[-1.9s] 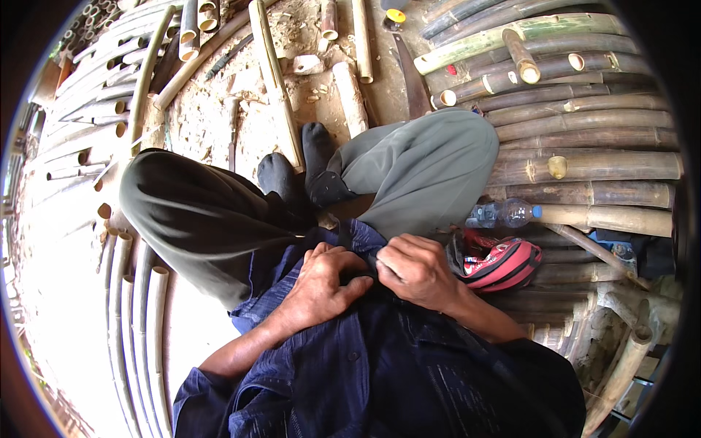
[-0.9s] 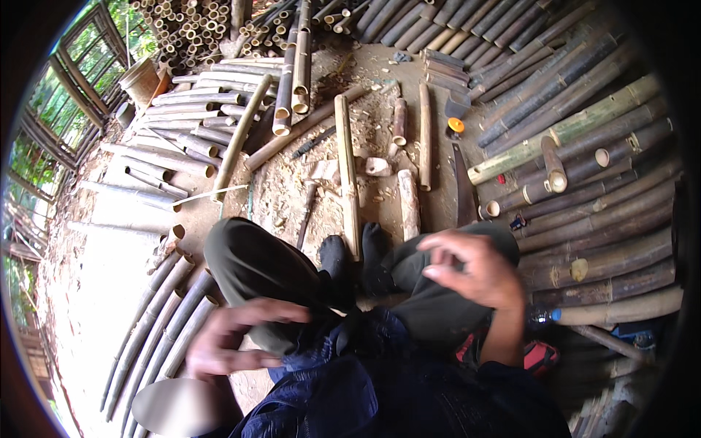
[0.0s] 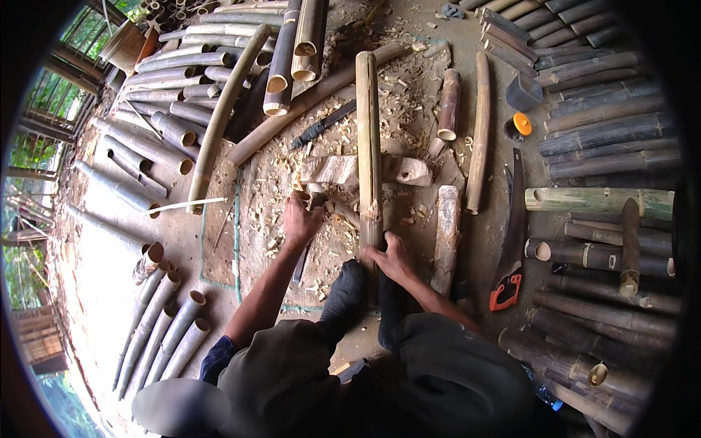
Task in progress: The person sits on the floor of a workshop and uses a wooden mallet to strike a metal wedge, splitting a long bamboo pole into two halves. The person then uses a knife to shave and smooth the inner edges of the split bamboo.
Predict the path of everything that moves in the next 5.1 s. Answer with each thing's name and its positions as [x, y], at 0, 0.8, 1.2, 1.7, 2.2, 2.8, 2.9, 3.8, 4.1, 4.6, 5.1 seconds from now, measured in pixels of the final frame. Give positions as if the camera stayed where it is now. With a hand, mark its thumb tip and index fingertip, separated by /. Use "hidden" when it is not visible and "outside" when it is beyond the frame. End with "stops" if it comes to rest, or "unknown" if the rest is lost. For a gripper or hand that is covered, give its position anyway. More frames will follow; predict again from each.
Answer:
thick wooden log mallet: [446, 241] [446, 241] [446, 241] [446, 241] [450, 236] [492, 96] [358, 88] [410, 119] [403, 135] [365, 153] [436, 107]
metal chisel with wooden handle: [309, 224] [297, 186] [302, 195] [305, 199] [310, 195] [345, 179] [352, 177] [322, 187] [312, 197] [336, 195] [331, 187]
notched wooden support block: [367, 171] [367, 171] [368, 187] [380, 190] stops
left hand: [318, 209]/[304, 198] [312, 191]/[313, 156] [314, 192]/[320, 180] [283, 168]/[301, 173] [297, 163]/[314, 171] [369, 152]/[373, 174] [372, 154]/[377, 170] [322, 157]/[319, 171] [299, 167]/[300, 179] [345, 154]/[348, 161] [356, 155]/[351, 176]
right hand: [364, 247]/[382, 240] [385, 209]/[399, 192] [419, 203]/[417, 169] [432, 259]/[463, 244] [447, 261]/[455, 236] [480, 143]/[526, 49] [411, 166]/[395, 75] [439, 176]/[432, 89] [434, 189]/[429, 107] [421, 192]/[377, 113] [452, 156]/[463, 67]

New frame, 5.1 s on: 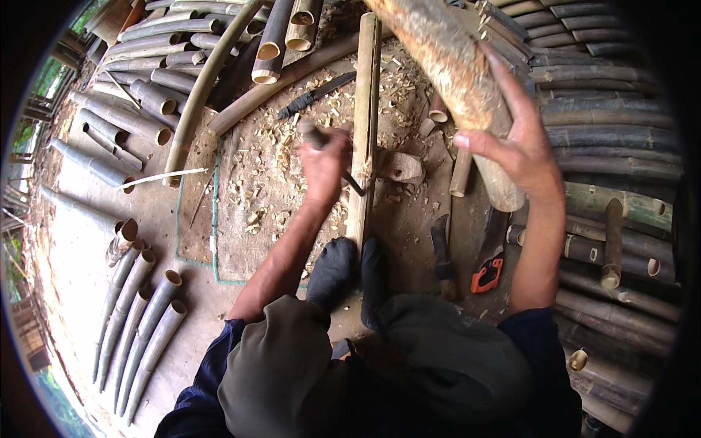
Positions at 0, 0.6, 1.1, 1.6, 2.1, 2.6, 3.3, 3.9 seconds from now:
long split bamboo pole: [366, 137] [366, 137] [366, 137] [358, 141] [363, 139] [362, 133] [349, 135] [363, 134]
thick wooden log mallet: [460, 82] [454, 98] [425, 222] [422, 232] stops
metal chisel with wooden handle: [331, 157] [311, 163] [296, 169] [292, 171] [300, 151] [303, 207] stops
thin bamboo strip: hidden hidden hidden hidden hidden hidden [363, 191] [356, 123]
left hand: [347, 127]/[340, 149] [306, 126]/[301, 143] [300, 124]/[295, 139] [313, 123]/[311, 137] [314, 158]/[301, 159] [355, 231]/[369, 223] [367, 235]/[373, 220] [364, 136]/[367, 140]
right hand: [460, 134]/[477, 49] [459, 156]/[472, 75] [414, 248]/[443, 224] [349, 237]/[366, 242] [357, 245]/[370, 246] [355, 245]/[365, 247] [372, 244]/[383, 247] [462, 159]/[434, 178]

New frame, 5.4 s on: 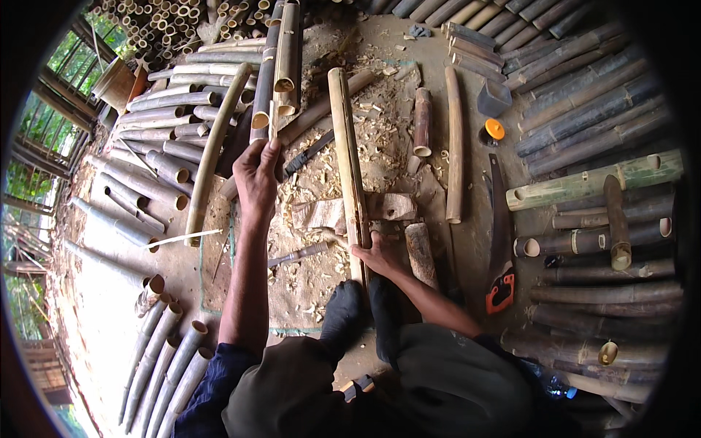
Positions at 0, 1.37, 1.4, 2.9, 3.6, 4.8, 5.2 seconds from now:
long split bamboo pole: [350, 181] [336, 196] stops
thick wooden log mallet: [422, 263] [439, 262] [440, 257] [383, 139] [468, 139] [394, 173] [463, 174]
metal chisel with wooden handle: [298, 255] [344, 189] [351, 181] [362, 184] [370, 188] [363, 209] [349, 229]
left hand: [275, 140]/[283, 150] [364, 185]/[355, 171] [377, 185]/[370, 170] [396, 185]/[397, 184] [411, 184]/[401, 197] [395, 208]/[391, 211] [392, 234]/[387, 232]
right hand: [352, 251]/[372, 240] [439, 283]/[452, 265] [441, 280]/[454, 258] [407, 182]/[396, 116] [477, 167]/[476, 135] [421, 213]/[423, 156] [471, 216]/[482, 166]

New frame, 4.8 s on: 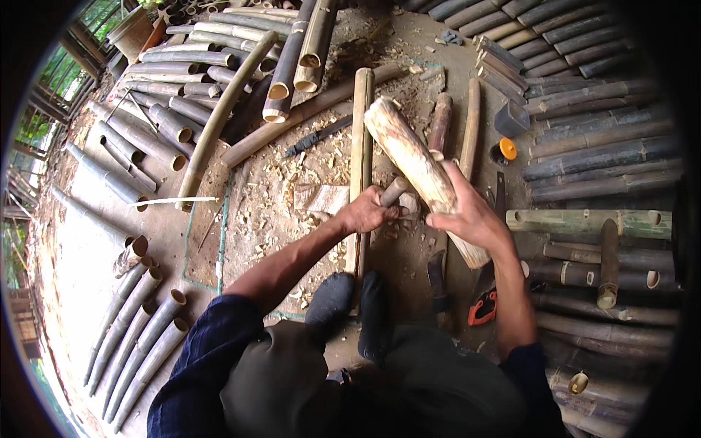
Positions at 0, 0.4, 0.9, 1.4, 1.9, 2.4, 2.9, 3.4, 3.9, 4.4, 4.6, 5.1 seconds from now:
thick wooden log mallet: [424, 175] [489, 193] [437, 174] [336, 151] [365, 118] [401, 121] [522, 169] [527, 184] [438, 175] [430, 182] [447, 196] [474, 202]
metal chisel with wooden handle: [383, 204] [376, 222] [320, 196] [343, 191] [352, 181] [374, 220] [413, 181] [419, 193] [402, 204] [394, 209] [382, 279] [346, 173]
left hand: [407, 208]/[401, 210] [404, 234]/[398, 231] [339, 166]/[348, 181] [375, 171]/[377, 178] [380, 170]/[380, 177] [404, 228]/[397, 228] [435, 191]/[417, 185] [438, 201]/[420, 205] [427, 212]/[427, 207] [413, 225]/[412, 221] [391, 290]/[397, 286] [373, 171]/[364, 175]
right hand: [435, 219]/[447, 163] [484, 233]/[501, 187] [462, 228]/[481, 166] [410, 185]/[380, 113] [409, 170]/[396, 87] [430, 178]/[425, 102] [505, 197]/[521, 155] [507, 213]/[522, 173] [450, 223]/[461, 161] [440, 231]/[449, 167] [442, 245]/[462, 190] [467, 246]/[485, 200]

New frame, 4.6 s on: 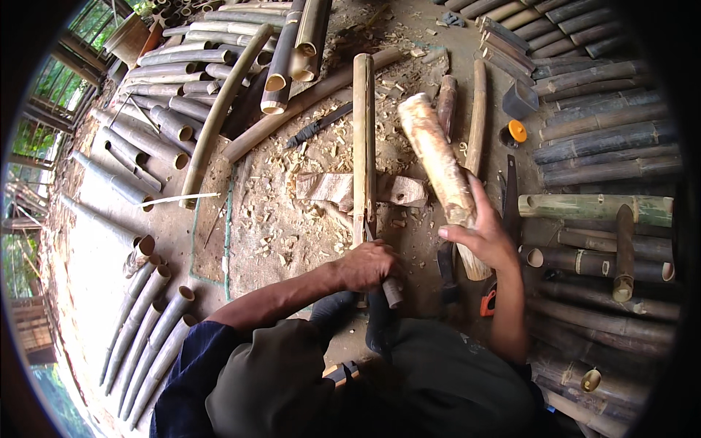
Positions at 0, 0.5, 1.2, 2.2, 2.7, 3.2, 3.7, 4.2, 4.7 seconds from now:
long split bamboo pole: [365, 170] [365, 170] [365, 170] [365, 170] [365, 170] [362, 201] [359, 201] [363, 201] [360, 223]
thick wooden log mallet: [444, 177] [482, 180] [464, 170] [449, 214] [412, 251] stops
metal chisel with wooden handle: [383, 269] [332, 160] [356, 190] [365, 235] [250, 220] stops
curved knife with wrapped handle: [448, 283] [448, 283] [448, 283] [448, 283] [448, 283] [447, 272] [419, 264] [415, 250] [390, 264]
left hand: [395, 280]/[401, 275] [364, 157]/[356, 162] [388, 189]/[390, 192] [379, 238]/[380, 234] [334, 226]/[319, 215] [368, 251]/[346, 246] [348, 205]/[349, 208] [370, 255]/[359, 244] [367, 247]/[359, 244]
right hand: [444, 230]/[463, 171] [470, 231]/[488, 180] [459, 238]/[480, 164] [435, 263]/[460, 220] [440, 285]/[457, 269] [440, 268]/[443, 265] [419, 259]/[414, 259] [424, 235]/[408, 227] [393, 249]/[381, 243]

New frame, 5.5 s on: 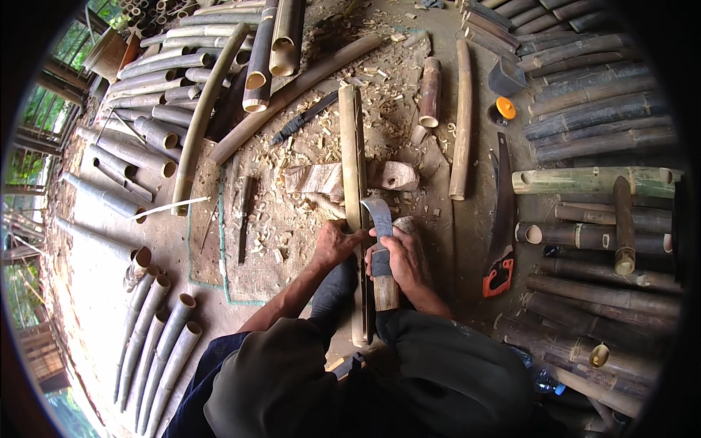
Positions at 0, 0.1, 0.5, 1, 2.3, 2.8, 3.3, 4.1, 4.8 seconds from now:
curved knife with wrapped handle: [382, 252] [382, 252] [378, 244] [374, 239] [375, 240] [375, 228] [380, 226] [404, 237] [375, 244]
left hand: [365, 233]/[357, 234] [367, 233]/[358, 234] [361, 229]/[355, 230] [361, 228]/[354, 228] [364, 230]/[356, 233] [362, 227]/[354, 231] [357, 200]/[348, 198] [298, 151]/[298, 166] [367, 240]/[363, 236]
right hand: [384, 237]/[372, 233] [384, 236]/[373, 234] [379, 231]/[368, 228] [368, 236]/[370, 231] [374, 223]/[367, 218] [368, 220]/[372, 220] [374, 219]/[377, 208] [406, 222]/[395, 217] [379, 258]/[376, 223]

